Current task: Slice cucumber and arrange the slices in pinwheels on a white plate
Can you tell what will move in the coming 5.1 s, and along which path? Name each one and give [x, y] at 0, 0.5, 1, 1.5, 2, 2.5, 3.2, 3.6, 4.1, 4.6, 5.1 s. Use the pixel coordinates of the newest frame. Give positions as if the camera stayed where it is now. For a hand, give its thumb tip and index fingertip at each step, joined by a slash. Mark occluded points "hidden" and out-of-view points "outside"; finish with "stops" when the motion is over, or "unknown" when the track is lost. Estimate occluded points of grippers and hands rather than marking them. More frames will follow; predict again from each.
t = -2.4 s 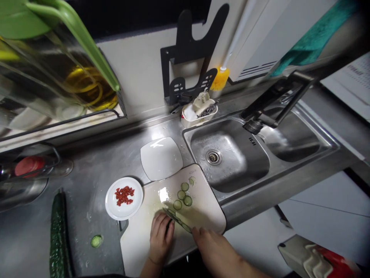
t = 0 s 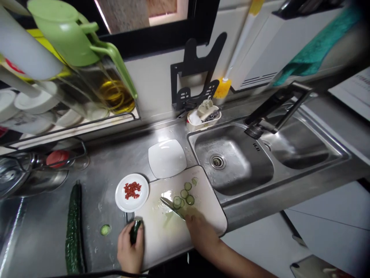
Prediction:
kitchen knife: [178, 211] [179, 211] [185, 204] [206, 199] [202, 219] [194, 219] [181, 226] [181, 225] [187, 229] [188, 229] [191, 231]
short cucumber end piece: [135, 231] [134, 234] [129, 242] stops
thin cucumber slice: hidden hidden hidden hidden [177, 205] [171, 208] [165, 208] [165, 208] [164, 208] [153, 211] [152, 211]
left hand: [141, 227]/[136, 220] [139, 230]/[131, 221] [184, 227]/[190, 215] [181, 214]/[187, 204] [176, 209]/[176, 203] [167, 210]/[170, 209] [159, 209]/[163, 212] [159, 209]/[163, 211] [157, 209]/[160, 211] [150, 210]/[151, 203] [173, 207]/[175, 202]

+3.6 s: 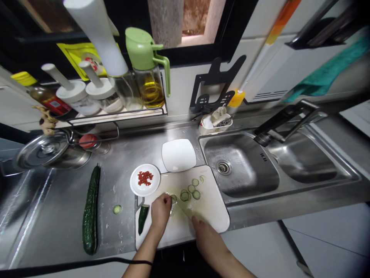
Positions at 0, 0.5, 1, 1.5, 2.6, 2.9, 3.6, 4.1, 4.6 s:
kitchen knife: [187, 215] [193, 220] [193, 220] [196, 222] [198, 221] [196, 219] [193, 219] [193, 221] [197, 223]
thin cucumber slice: [173, 198] [172, 199] [162, 199] [162, 199] [162, 199] [162, 199] [162, 199] [162, 199] hidden
thin cucumber slice: hidden hidden hidden [184, 196] [181, 203] [179, 203] [179, 204] [179, 204] [163, 199]
left hand: [168, 198]/[171, 201] [166, 198]/[169, 201] [160, 198]/[161, 192] [181, 199]/[183, 195] [179, 202]/[180, 201] [174, 203]/[176, 207] [173, 203]/[176, 206] [174, 203]/[177, 207] [158, 201]/[161, 203]
right hand: [206, 232]/[193, 223] [216, 241]/[201, 232] [221, 244]/[204, 228] [219, 243]/[205, 236] [218, 243]/[207, 230] [217, 240]/[206, 235] [213, 239]/[200, 231] [213, 244]/[201, 233] [226, 251]/[208, 236]

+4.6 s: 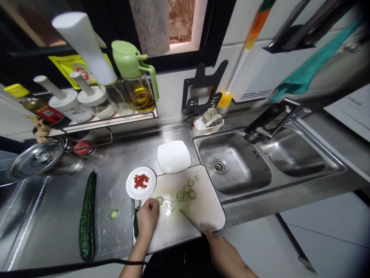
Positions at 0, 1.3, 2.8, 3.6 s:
kitchen knife: [194, 222] [194, 222] [187, 215] [192, 220]
thin cucumber slice: hidden [182, 196] [174, 203] [162, 200]
left hand: [155, 202]/[157, 205] [179, 197]/[181, 197] [169, 202]/[172, 205] [157, 201]/[160, 203]
right hand: [221, 247]/[205, 234] [220, 245]/[206, 236] [207, 234]/[195, 226] [216, 241]/[202, 230]

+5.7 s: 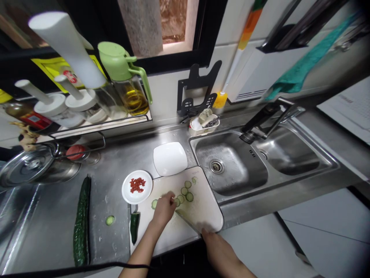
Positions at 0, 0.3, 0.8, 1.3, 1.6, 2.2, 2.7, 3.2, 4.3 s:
thin cucumber slice: [176, 202] [173, 204] [173, 203] [173, 204] [173, 203] [158, 204] [155, 204] stops
left hand: [173, 203]/[176, 200] [169, 203]/[171, 205] [167, 203]/[170, 206] [167, 203]/[170, 206] [167, 203]/[170, 206] [154, 205]/[156, 208] [156, 203]/[156, 199] [176, 202]/[178, 198] [177, 200]/[181, 198]
right hand: [214, 242]/[202, 233] [215, 242]/[202, 238] [206, 236]/[195, 229] [204, 235]/[193, 228] [204, 238]/[194, 227] [217, 247]/[202, 227] [216, 245]/[201, 228] [216, 245]/[202, 231] [215, 243]/[203, 233]

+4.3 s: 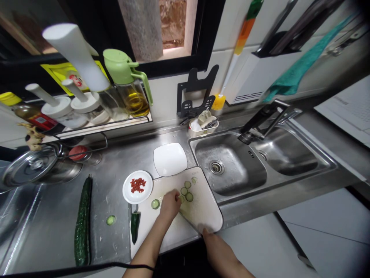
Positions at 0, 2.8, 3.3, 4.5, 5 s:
thin cucumber slice: [180, 198] [156, 203] stops
thin cucumber slice: hidden [184, 191] [185, 192] [185, 192] [176, 201]
left hand: [177, 200]/[180, 198] [150, 205]/[152, 204] [184, 198]/[186, 197] [183, 193]/[186, 194] [171, 200]/[175, 202]
right hand: [214, 242]/[203, 232] [211, 235]/[198, 222] [211, 235]/[198, 224] [209, 234]/[199, 226] [214, 237]/[202, 231]

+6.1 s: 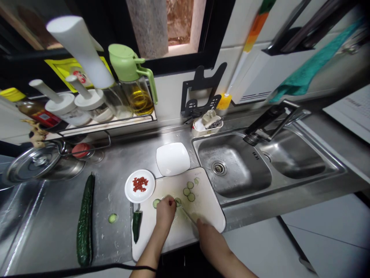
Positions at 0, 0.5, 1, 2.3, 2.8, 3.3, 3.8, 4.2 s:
kitchen knife: [190, 216] [190, 218] hidden [197, 224] [197, 224] [195, 221] [192, 218] [191, 218]
thin cucumber slice: [177, 202] [178, 202] [167, 202] [157, 204] stops
thin cucumber slice: [191, 197] [191, 197] [191, 197] [192, 197] [191, 197] [179, 202] stops
left hand: [172, 202]/[175, 204] [172, 201]/[175, 204] [163, 204]/[165, 205] [187, 197]/[189, 196] [188, 197]/[190, 198] [174, 202]/[176, 203] stops

